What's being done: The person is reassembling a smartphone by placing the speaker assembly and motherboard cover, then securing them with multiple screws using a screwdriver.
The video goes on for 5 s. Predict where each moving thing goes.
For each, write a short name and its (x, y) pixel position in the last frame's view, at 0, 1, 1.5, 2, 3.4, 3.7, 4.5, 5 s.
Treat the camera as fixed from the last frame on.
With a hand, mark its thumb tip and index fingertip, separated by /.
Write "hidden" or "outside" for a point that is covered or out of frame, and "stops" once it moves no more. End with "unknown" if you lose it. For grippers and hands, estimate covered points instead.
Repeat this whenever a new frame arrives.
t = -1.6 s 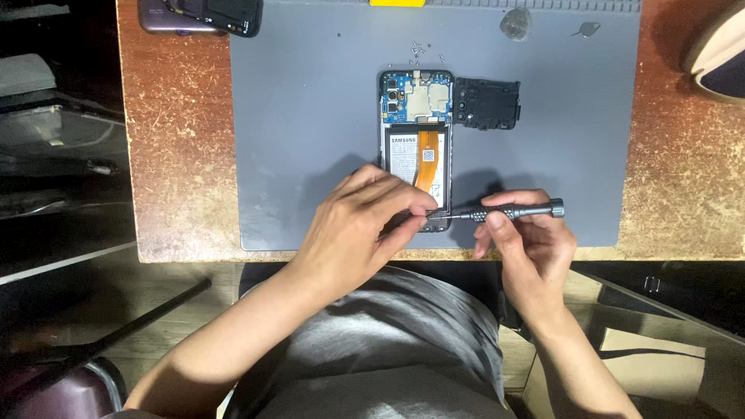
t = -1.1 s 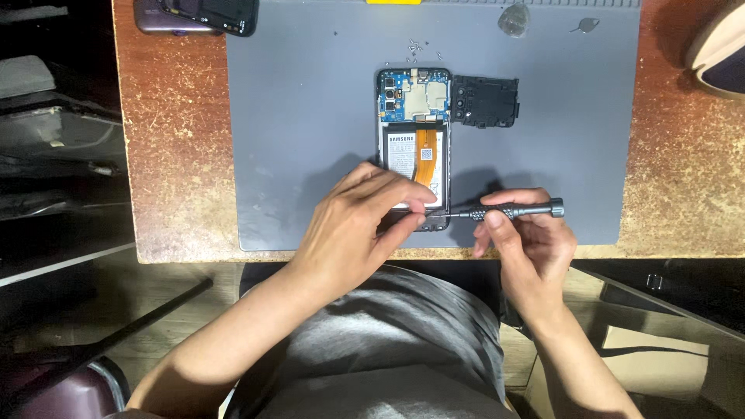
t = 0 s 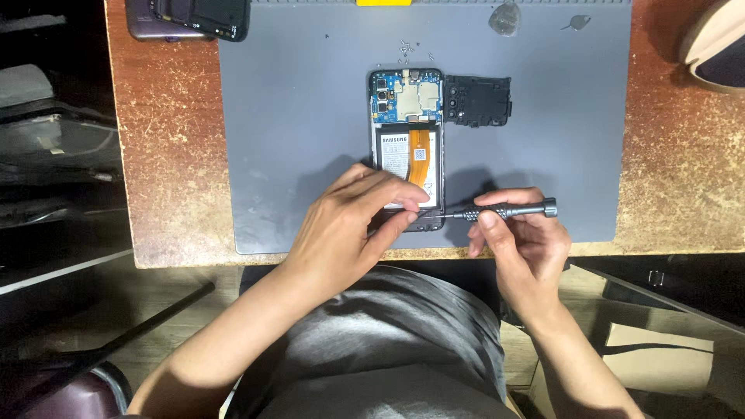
dark gray precision screwdriver: (496, 212) (499, 219) (499, 223) (499, 228) (494, 233) (497, 232) (490, 235) (483, 237)
left hand: (412, 211)/(421, 203) (409, 216)/(419, 213) (409, 218)/(419, 213) (409, 218)/(416, 212) (409, 226)/(421, 220) (408, 230)/(421, 218) (411, 224)/(416, 214) (407, 219)/(413, 210)
right hand: (486, 214)/(481, 204) (483, 223)/(485, 211) (481, 225)/(486, 214) (479, 233)/(483, 219) (474, 236)/(476, 224) (477, 234)/(481, 224) (472, 239)/(475, 224) (463, 241)/(474, 224)

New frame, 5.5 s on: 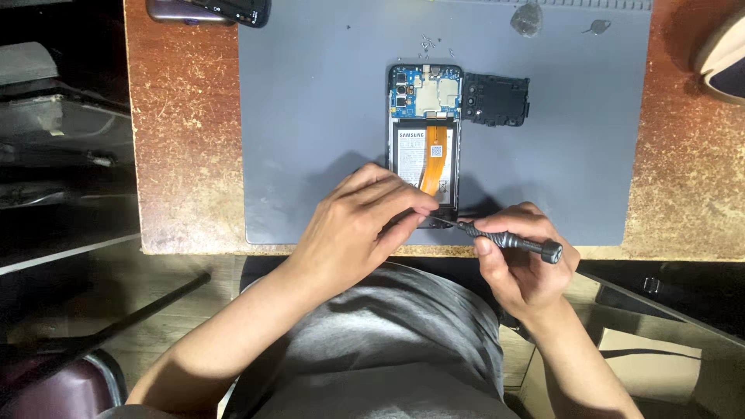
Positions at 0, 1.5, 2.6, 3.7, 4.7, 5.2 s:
dark gray precision screwdriver: (502, 239) (473, 210) (469, 212) (537, 170) (535, 39) (544, 63)
left hand: (424, 216)/(430, 209) (457, 236)/(462, 194) (455, 230)/(465, 182) (425, 205)/(435, 151) (403, 195)/(406, 173) (402, 181)/(408, 159)
right hand: (483, 240)/(489, 226) (441, 216)/(462, 199) (437, 217)/(456, 199) (488, 180)/(498, 162) (513, 34)/(517, 35) (530, 55)/(528, 55)

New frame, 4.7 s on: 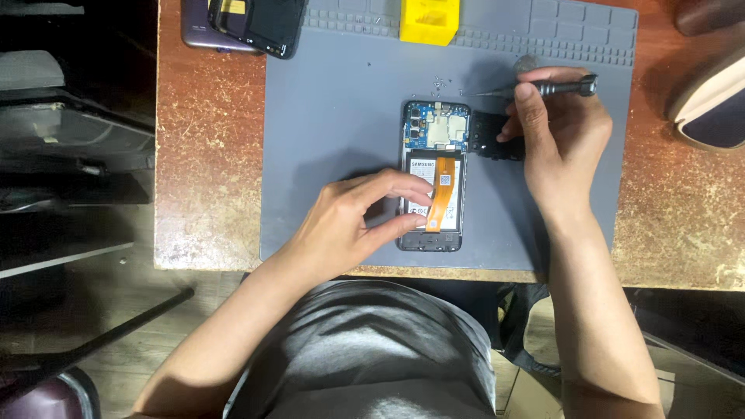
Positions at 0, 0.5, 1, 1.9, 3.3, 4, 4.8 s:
dark gray precision screwdriver: (541, 90) (549, 111) (526, 132) (514, 162) (494, 218) (489, 229) (475, 235)
left hand: (422, 222)/(426, 201) (422, 209)/(427, 189) (428, 154)/(433, 129) (408, 154)/(409, 145) (413, 199)/(413, 190) (448, 245)/(453, 217) (448, 250)/(458, 220)
right hand: (522, 84)/(525, 85) (537, 104)/(534, 102) (521, 128)/(511, 126) (511, 159)/(502, 157) (484, 215)/(480, 211) (455, 225)/(476, 220) (442, 242)/(446, 217)

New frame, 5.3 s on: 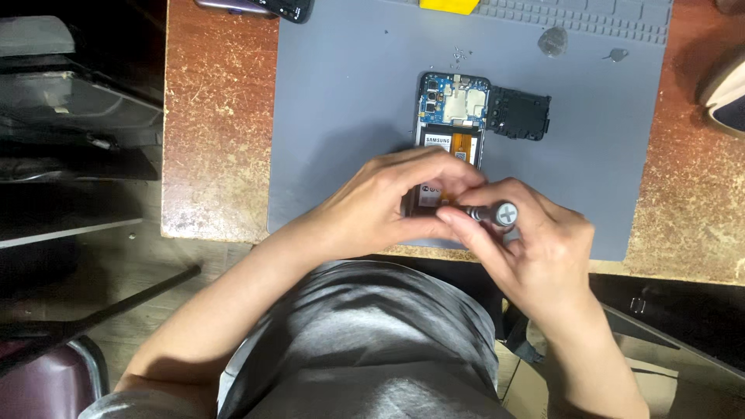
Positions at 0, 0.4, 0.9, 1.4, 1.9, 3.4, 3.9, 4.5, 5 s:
dark gray precision screwdriver: (481, 213) (484, 214) (484, 217) (479, 218) (486, 222) (561, 131) (529, 59) (509, 85) (483, 113)
left hand: (466, 242)/(475, 189) (465, 243)/(476, 193) (458, 224)/(476, 187) (459, 244)/(479, 187) (463, 227)/(470, 196) (413, 183)/(429, 154) (419, 184)/(421, 117) (397, 148)/(406, 109) (391, 145)/(408, 113)
right hand: (447, 217)/(464, 203) (450, 218)/(468, 201) (446, 222)/(472, 198) (448, 226)/(457, 213) (449, 217)/(471, 203) (516, 137)/(528, 127) (520, 58)/(519, 53) (495, 87)/(494, 78) (465, 116)/(466, 103)

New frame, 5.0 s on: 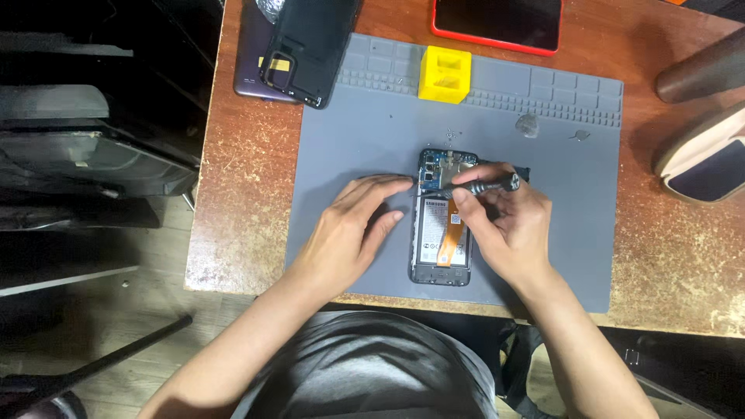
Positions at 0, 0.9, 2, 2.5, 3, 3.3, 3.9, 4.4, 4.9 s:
dark gray precision screwdriver: (474, 187) (502, 258) (472, 308) (470, 310) (466, 312) (469, 311) (470, 280) (458, 270) (456, 270)
left hand: (398, 212)/(411, 186) (397, 231)/(408, 211) (407, 266)/(412, 248) unknown
right hand: (459, 189)/(459, 178) (485, 256)/(487, 247) (455, 304)/(456, 299) (454, 305)/(455, 302) (452, 308)/(452, 307) (455, 307)/(454, 303) (448, 277)/(453, 270) (431, 281)/(440, 254) (433, 276)/(436, 263)

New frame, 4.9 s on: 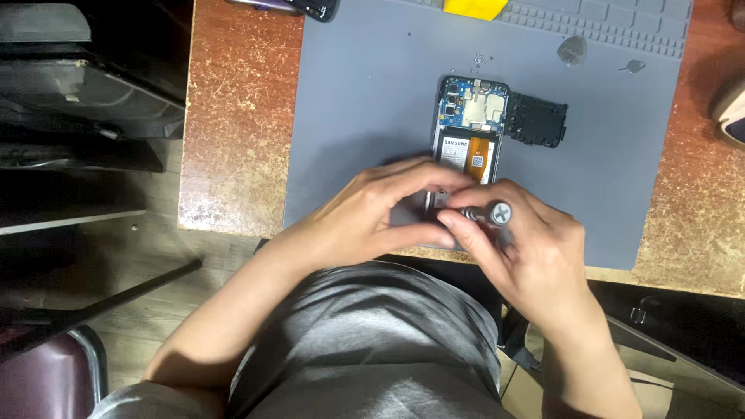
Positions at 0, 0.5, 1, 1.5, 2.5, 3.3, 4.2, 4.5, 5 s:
dark gray precision screwdriver: (476, 213) (471, 211) (469, 218) (482, 216) (476, 220) (588, 150) (555, 70) (564, 80) (518, 217)
left hand: (449, 231)/(467, 189) (450, 223)/(466, 184) (444, 226)/(466, 184) (459, 244)/(474, 182) (453, 230)/(463, 195) (444, 207)/(458, 171) (442, 202)/(451, 187) (438, 198)/(448, 180) (423, 212)/(429, 200)
right hand: (449, 220)/(453, 205) (439, 218)/(468, 198) (437, 236)/(445, 204) (449, 216)/(470, 202) (440, 231)/(464, 209) (527, 156)/(538, 152) (542, 65)/(540, 59) (559, 79)/(555, 73) (511, 215)/(504, 209)

